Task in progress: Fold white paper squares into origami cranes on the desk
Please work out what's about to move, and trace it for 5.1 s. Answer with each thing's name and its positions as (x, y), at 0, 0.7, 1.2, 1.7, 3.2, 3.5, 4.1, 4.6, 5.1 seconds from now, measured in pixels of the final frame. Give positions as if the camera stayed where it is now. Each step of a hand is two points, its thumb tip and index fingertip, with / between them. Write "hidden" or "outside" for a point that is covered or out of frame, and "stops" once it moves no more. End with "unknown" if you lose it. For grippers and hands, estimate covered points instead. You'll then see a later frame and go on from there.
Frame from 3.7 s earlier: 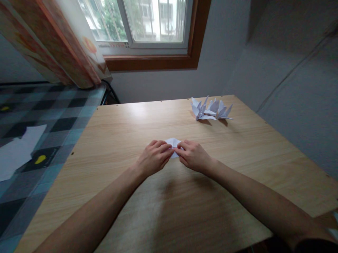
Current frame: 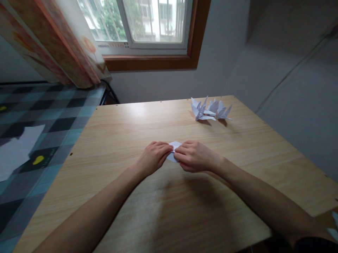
white folded origami paper: (174, 151) (174, 148) (174, 151) (175, 160) (173, 146) (173, 146) (176, 146) (177, 147) (175, 149)
left hand: (170, 153)/(173, 152) (175, 160)/(173, 154) (171, 155)/(173, 153) (171, 151)/(166, 158) (168, 151)/(169, 151) (167, 154)/(173, 154) (173, 158)/(176, 154) stops
right hand: (180, 161)/(178, 158) (178, 150)/(177, 148) (173, 154)/(178, 153) (173, 152)/(181, 156) (177, 150)/(178, 151) (178, 152)/(178, 154) (180, 146)/(176, 139) (181, 144)/(174, 143) (178, 149)/(177, 152)

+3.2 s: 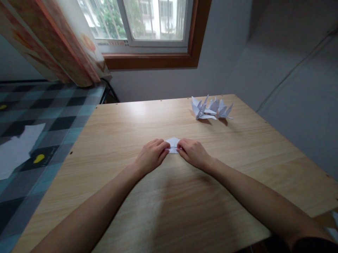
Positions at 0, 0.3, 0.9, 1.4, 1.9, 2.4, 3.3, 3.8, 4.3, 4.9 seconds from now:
white folded origami paper: (173, 145) (173, 145) (176, 145) (177, 147) (175, 148) (177, 152) (167, 147) (169, 149) (174, 147) (172, 145)
left hand: (168, 150)/(170, 150) (168, 154)/(174, 154) (173, 158)/(176, 153) (172, 157)/(175, 152) (173, 155)/(175, 152) (171, 151)/(169, 149) (173, 146)/(166, 143) (175, 148)/(168, 143) (174, 148)/(170, 141) (173, 147)/(165, 144)
right hand: (178, 149)/(179, 150) (178, 151)/(178, 153) (180, 145)/(177, 139) (181, 143)/(174, 142) (178, 148)/(177, 151) (179, 150)/(175, 142) (172, 145)/(177, 141) (170, 146)/(174, 147) (175, 142)/(178, 140) (171, 147)/(176, 145)

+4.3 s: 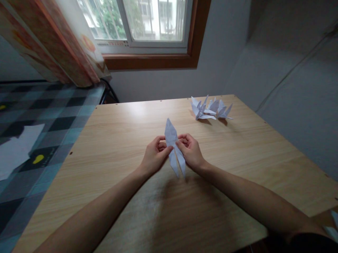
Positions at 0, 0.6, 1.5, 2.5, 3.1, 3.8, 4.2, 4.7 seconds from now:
white folded origami paper: (174, 147) (172, 145) (167, 139) (164, 143) (168, 149) (171, 149) (174, 148) (175, 148)
left hand: (174, 148)/(170, 141) (173, 147)/(165, 144) (171, 150)/(173, 149) (174, 151)/(172, 148) (170, 146)/(170, 150) (171, 144)/(169, 148) (172, 146)/(169, 140) (170, 149)/(173, 144)
right hand: (175, 142)/(178, 140) (171, 147)/(176, 145) (172, 151)/(169, 148) (175, 149)/(171, 149) (173, 144)/(177, 143) (174, 144)/(177, 144) (175, 142)/(182, 143) (175, 145)/(179, 143)

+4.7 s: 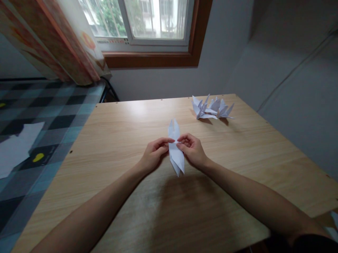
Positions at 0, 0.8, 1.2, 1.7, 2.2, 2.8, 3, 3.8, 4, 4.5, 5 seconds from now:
white folded origami paper: (176, 148) (176, 146) (175, 149) (175, 148) (172, 147) (173, 149) (173, 150) (170, 145) (168, 147) (169, 143) (175, 146)
left hand: (170, 149)/(174, 144) (173, 151)/(174, 147) (173, 151)/(173, 143) (175, 151)/(171, 147) (173, 146)/(169, 147) (172, 146)/(165, 133) (171, 146)/(164, 137) (172, 146)/(173, 147) (168, 144)/(166, 141) (168, 149)/(164, 144) (168, 147)/(168, 144)
right hand: (176, 145)/(179, 142) (179, 140)/(175, 138) (181, 144)/(175, 140) (181, 148)/(175, 140) (174, 146)/(175, 146) (174, 147)/(178, 136) (174, 146)/(175, 141) (172, 152)/(171, 150) (178, 151)/(171, 145) (173, 150)/(173, 151) (176, 147)/(176, 146)

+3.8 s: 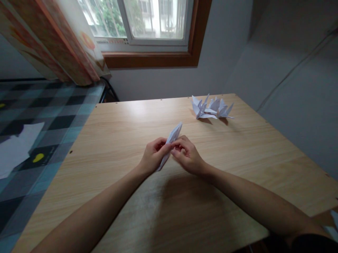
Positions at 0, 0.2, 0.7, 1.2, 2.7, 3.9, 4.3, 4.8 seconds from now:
white folded origami paper: (170, 145) (167, 147) (169, 143) (174, 146) (173, 146) (169, 138) (170, 137) (172, 138)
left hand: (171, 146)/(173, 147) (167, 144)/(165, 141) (168, 149)/(164, 144) (168, 147)/(167, 144) (173, 147)/(170, 149) unknown
right hand: (172, 152)/(170, 149) (178, 151)/(170, 144) (173, 150)/(172, 150) (175, 147)/(176, 146) (174, 145)/(175, 147) (169, 154)/(174, 149) (171, 154)/(177, 146) (174, 146)/(180, 139)

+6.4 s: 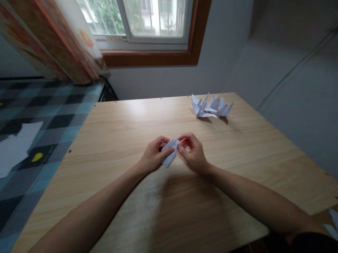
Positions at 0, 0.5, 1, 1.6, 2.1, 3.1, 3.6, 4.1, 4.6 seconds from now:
white folded origami paper: (170, 152) (168, 151) (168, 151) (169, 150) (168, 150) (168, 147) (170, 148) (171, 145) (174, 153)
left hand: (176, 150)/(171, 146) (173, 146)/(167, 145) (173, 147)/(168, 145) (174, 150)/(170, 151) (172, 148)/(169, 149) (172, 147)/(167, 140) (170, 143)/(166, 141) (170, 145)/(160, 139) (179, 162)/(169, 157)
right hand: (178, 146)/(179, 141) (178, 145)/(180, 147) (177, 146)/(176, 145) (178, 147)/(177, 149) (177, 149)/(177, 151) (175, 144)/(177, 144) (172, 148)/(174, 151) (177, 140)/(182, 145) (172, 160)/(175, 155)

